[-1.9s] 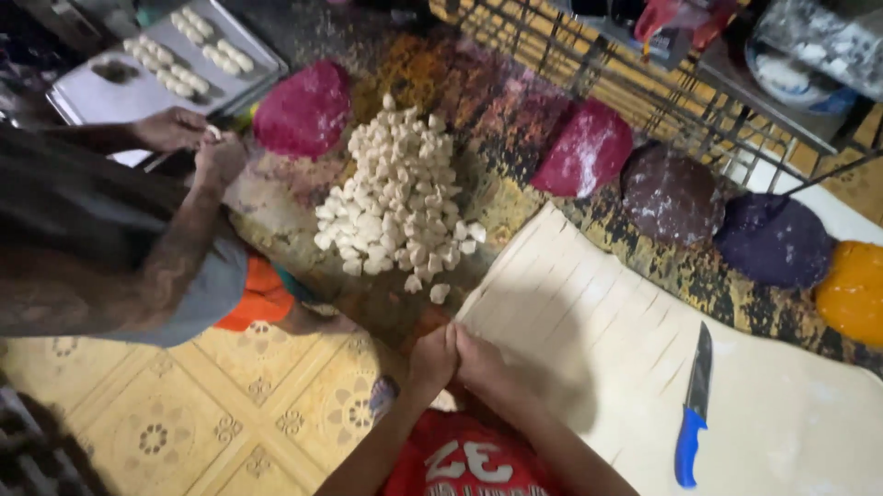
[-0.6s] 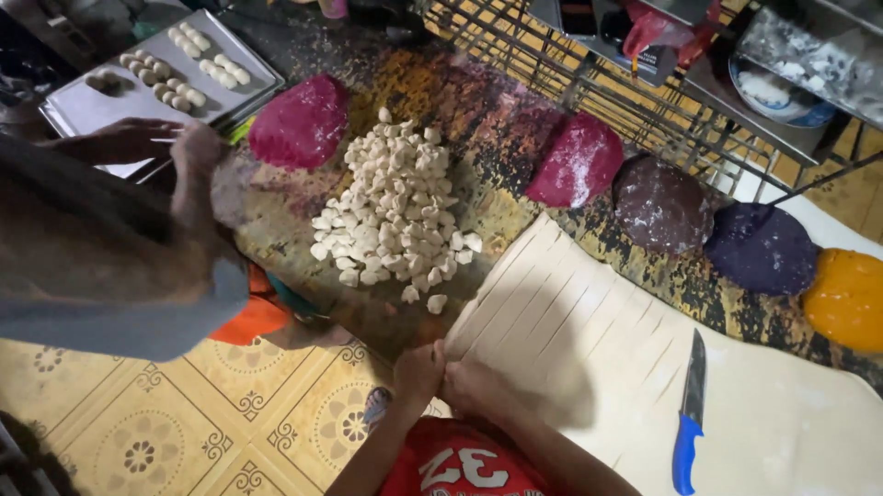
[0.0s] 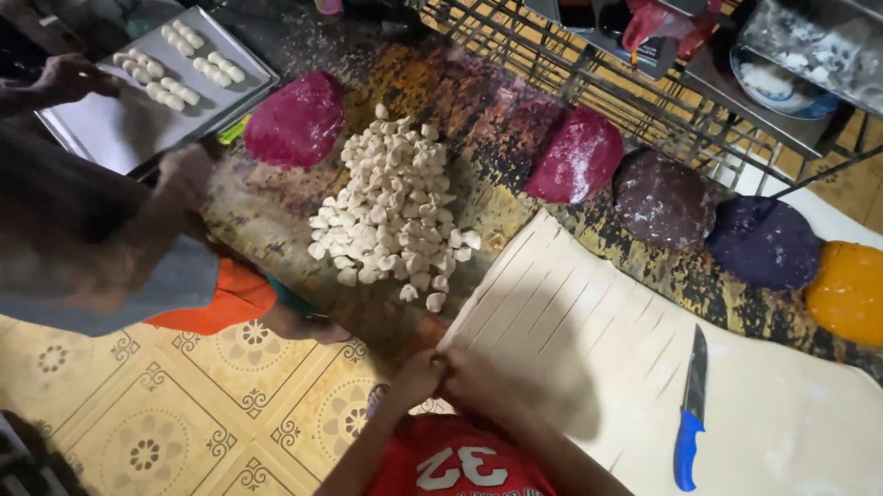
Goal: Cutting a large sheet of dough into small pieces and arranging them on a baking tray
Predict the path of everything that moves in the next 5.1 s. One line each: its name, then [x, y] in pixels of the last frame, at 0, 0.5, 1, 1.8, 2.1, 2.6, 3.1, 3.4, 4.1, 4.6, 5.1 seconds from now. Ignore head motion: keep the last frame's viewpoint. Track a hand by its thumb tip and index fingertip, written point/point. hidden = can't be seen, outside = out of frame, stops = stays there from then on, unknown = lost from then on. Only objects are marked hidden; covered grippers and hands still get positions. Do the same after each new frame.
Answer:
blue-handled knife: [693, 408] [693, 408] [693, 408] [737, 411] [585, 345] [527, 205] [456, 347] [412, 461] [524, 280] [470, 442] [554, 258]
left hand: [445, 359]/[449, 369] [439, 339]/[436, 371] [446, 334]/[435, 329] [465, 353]/[457, 351] [455, 350]/[453, 339] [447, 334]/[446, 326] [439, 348]/[447, 334] [441, 346]/[449, 337] [449, 338]/[452, 330] [451, 347]/[456, 337] [451, 334]/[448, 332]
right hand: [437, 384]/[434, 371] [437, 381]/[446, 391] [457, 329]/[455, 340] [707, 430]/[715, 425] [567, 366]/[576, 357] [523, 239]/[542, 217] [439, 358]/[469, 322] [403, 491]/[437, 442] [509, 295]/[534, 270] [446, 487]/[454, 474] [547, 291]/[551, 283]

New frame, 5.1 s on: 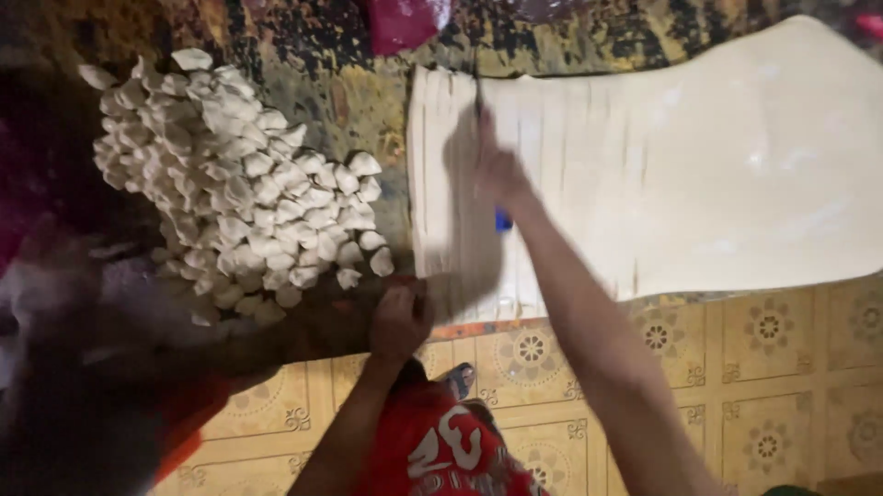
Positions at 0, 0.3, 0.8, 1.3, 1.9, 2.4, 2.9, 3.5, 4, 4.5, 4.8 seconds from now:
blue-handled knife: [490, 152] [512, 398] [527, 169] [532, 391] [549, 159] [563, 389] [583, 212] [579, 395] [608, 173] [596, 356] [635, 397]
right hand: [493, 176]/[490, 163] [497, 417]/[502, 353] [523, 197]/[526, 146] [519, 390]/[519, 336] [547, 176]/[549, 124] [549, 390]/[548, 333] [576, 231]/[584, 181] [574, 409]/[574, 352] [598, 197]/[608, 144] [593, 352]/[601, 301] [639, 407]/[639, 360]

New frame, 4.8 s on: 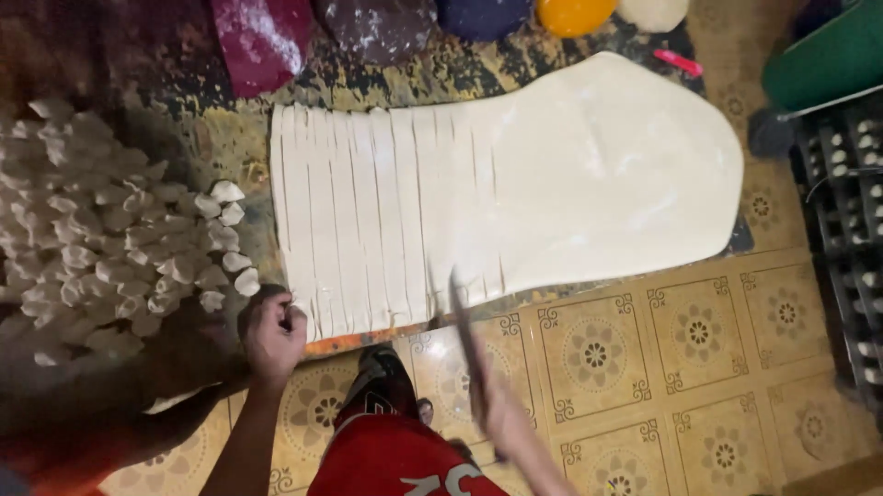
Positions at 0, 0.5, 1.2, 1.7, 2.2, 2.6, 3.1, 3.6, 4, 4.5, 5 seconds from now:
blue-handled knife: [475, 364] [443, 145] [491, 271] [470, 194] [523, 346] [475, 111] [523, 374] [503, 134] [515, 255] [570, 290] [543, 192]
left hand: [290, 311]/[290, 299] [296, 288]/[292, 281] [291, 306]/[288, 296] [294, 292]/[291, 280] [297, 307]/[286, 296] [296, 285]/[293, 268] [294, 305]/[289, 291] [298, 286]/[293, 270] [296, 294]/[290, 284] [297, 289]/[267, 270] [274, 105]/[264, 96]
right hand: [479, 373]/[475, 328] [443, 164]/[443, 127] [490, 296]/[498, 241] [465, 205]/[472, 158] [523, 364]/[524, 318] [468, 128]/[475, 90] [524, 382]/[520, 331] [501, 146]/[505, 104] [513, 263]/[509, 210] [569, 310]/[575, 276] [444, 220]/[429, 199]

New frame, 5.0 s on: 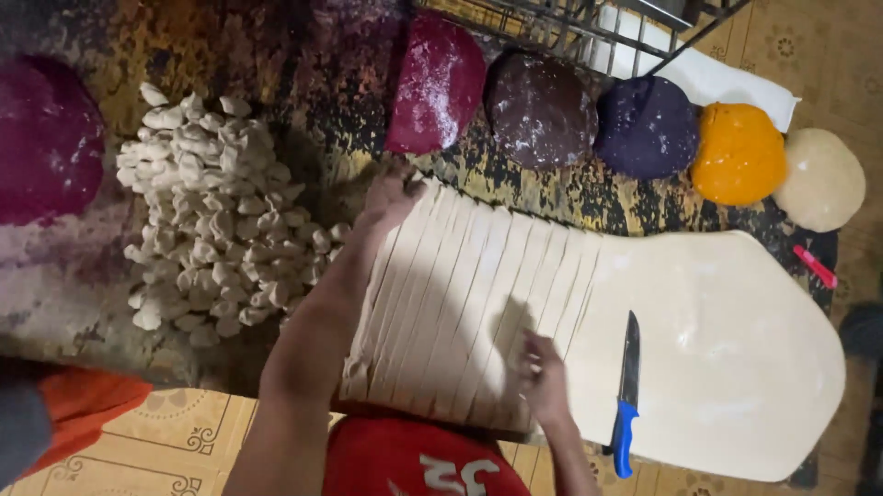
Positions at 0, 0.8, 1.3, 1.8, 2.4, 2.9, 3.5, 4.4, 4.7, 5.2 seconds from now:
long strip of white dough: [379, 282] [294, 324] [437, 323] [486, 302] [499, 307] [501, 302] [495, 299] [506, 309] [515, 325] [497, 325]
left hand: [419, 184]/[412, 170] [202, 375]/[196, 348] [355, 394]/[363, 395] [374, 363]/[366, 382] [385, 362]/[369, 341] [380, 340]/[373, 352] [388, 344]/[383, 360] [373, 336]/[375, 351] [400, 359]/[381, 334] [353, 332]/[344, 325]
right hand: [529, 365]/[523, 339] [348, 361]/[344, 346] [496, 354]/[490, 325] [374, 409]/[382, 394] [369, 397]/[373, 376] [389, 410]/[406, 403] [398, 396]/[391, 380] [398, 388]/[405, 383] [393, 376]/[387, 378] [378, 408]/[391, 400]

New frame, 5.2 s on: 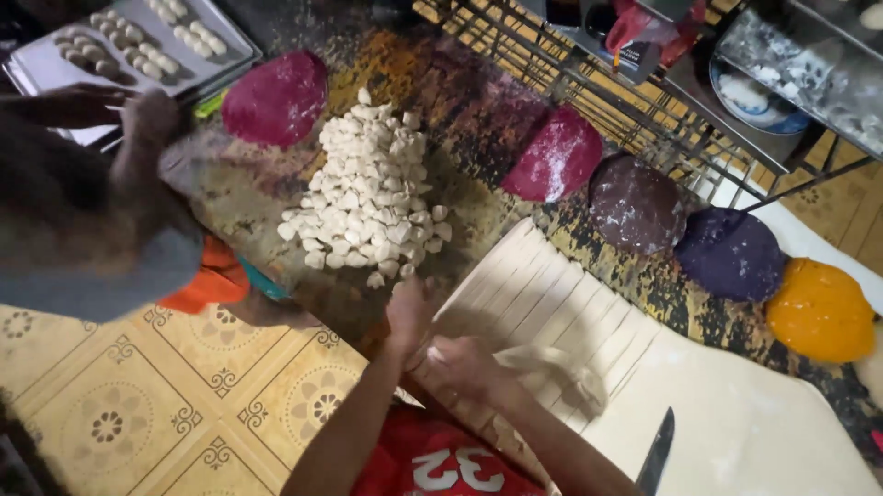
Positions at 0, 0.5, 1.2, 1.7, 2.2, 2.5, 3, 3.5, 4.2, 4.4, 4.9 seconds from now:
long strip of white dough: [541, 360] [539, 368] [541, 372] [553, 380] [531, 376] [543, 386] [544, 394] [536, 392] [532, 387] [533, 385] [527, 377]
left hand: [428, 302]/[423, 295] [453, 324]/[443, 340] [457, 334]/[445, 350] [467, 333]/[456, 314] [440, 301]/[430, 296] [460, 341]/[458, 336] [441, 284]/[429, 270] [461, 319]/[446, 333] [459, 317]/[445, 332] [444, 288]/[429, 282] [457, 319]/[444, 334]
right hand: [433, 351]/[442, 356] [451, 359]/[452, 345] [462, 365]/[457, 349] [459, 328]/[454, 328] [436, 367]/[440, 364] [469, 355]/[461, 338] [455, 351]/[452, 341] [461, 364]/[462, 366] [453, 360]/[460, 363] [447, 352]/[451, 344] [462, 354]/[457, 348]

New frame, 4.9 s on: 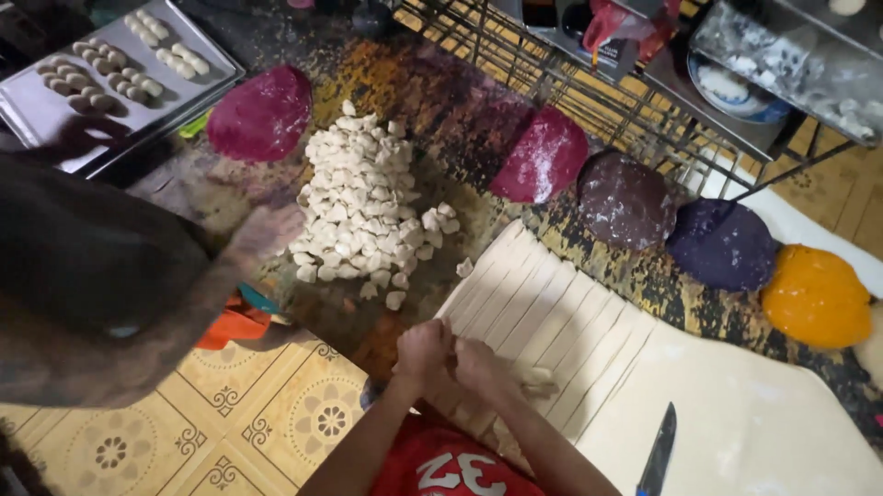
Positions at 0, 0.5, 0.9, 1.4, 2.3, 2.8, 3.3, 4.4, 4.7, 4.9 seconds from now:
long strip of white dough: [521, 376] [516, 372] [455, 350] [461, 361] [455, 354] [454, 367] hidden hidden hidden hidden
left hand: [451, 321]/[437, 336] [454, 346]/[448, 332] [444, 300]/[429, 296] [459, 325]/[448, 342] [454, 309]/[443, 321] [459, 343]/[447, 343] [447, 306]/[428, 278] [449, 321]/[438, 335] [437, 306]/[416, 276] [453, 349]/[448, 347]
right hand: [455, 357]/[450, 351] [459, 364]/[450, 328] [440, 355]/[445, 338] [459, 364]/[452, 346] [451, 351]/[457, 359] [464, 362]/[451, 328] [450, 332]/[455, 307] [442, 367]/[447, 365] [447, 343]/[445, 327] [459, 368]/[444, 333]

